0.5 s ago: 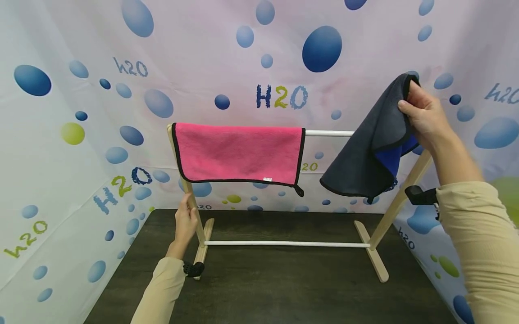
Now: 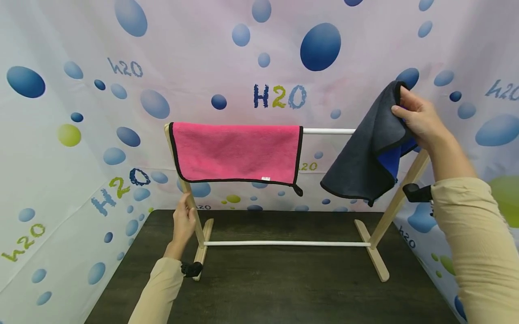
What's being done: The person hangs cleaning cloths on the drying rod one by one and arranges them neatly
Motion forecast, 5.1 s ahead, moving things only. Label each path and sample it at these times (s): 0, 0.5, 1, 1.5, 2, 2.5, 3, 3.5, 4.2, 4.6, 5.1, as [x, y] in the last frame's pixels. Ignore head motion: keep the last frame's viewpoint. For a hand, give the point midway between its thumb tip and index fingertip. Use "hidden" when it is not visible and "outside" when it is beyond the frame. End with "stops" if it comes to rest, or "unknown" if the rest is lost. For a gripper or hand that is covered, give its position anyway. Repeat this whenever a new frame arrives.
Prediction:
dark gray and blue cleaning cloth: [372, 149] [372, 150] [373, 152] [372, 155] [373, 154] [374, 156] [374, 156] [374, 156] [370, 160] [372, 150] [387, 113]
left hand: [189, 201] [190, 199] [190, 202] [213, 217] [271, 218] [310, 218] [327, 216] [342, 208] [335, 181] [334, 152] [332, 98]
right hand: [392, 94] [388, 96] [385, 97] [383, 101] [382, 102] [382, 103] [382, 104] [382, 104] [383, 105] [401, 102] [446, 74]

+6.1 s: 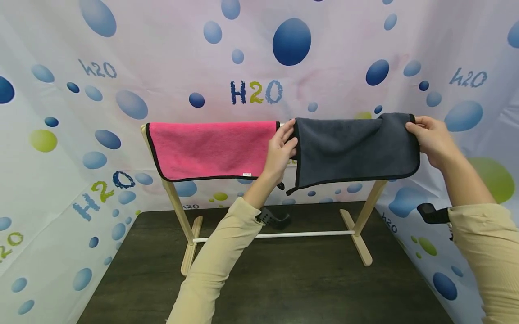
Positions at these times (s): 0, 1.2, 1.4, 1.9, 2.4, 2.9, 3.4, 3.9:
left hand: [295, 127] [290, 123] [289, 129] [288, 145] [289, 140] [286, 157] [283, 168] [281, 175]
right hand: [403, 122] [414, 139] [407, 150] [405, 149] unknown

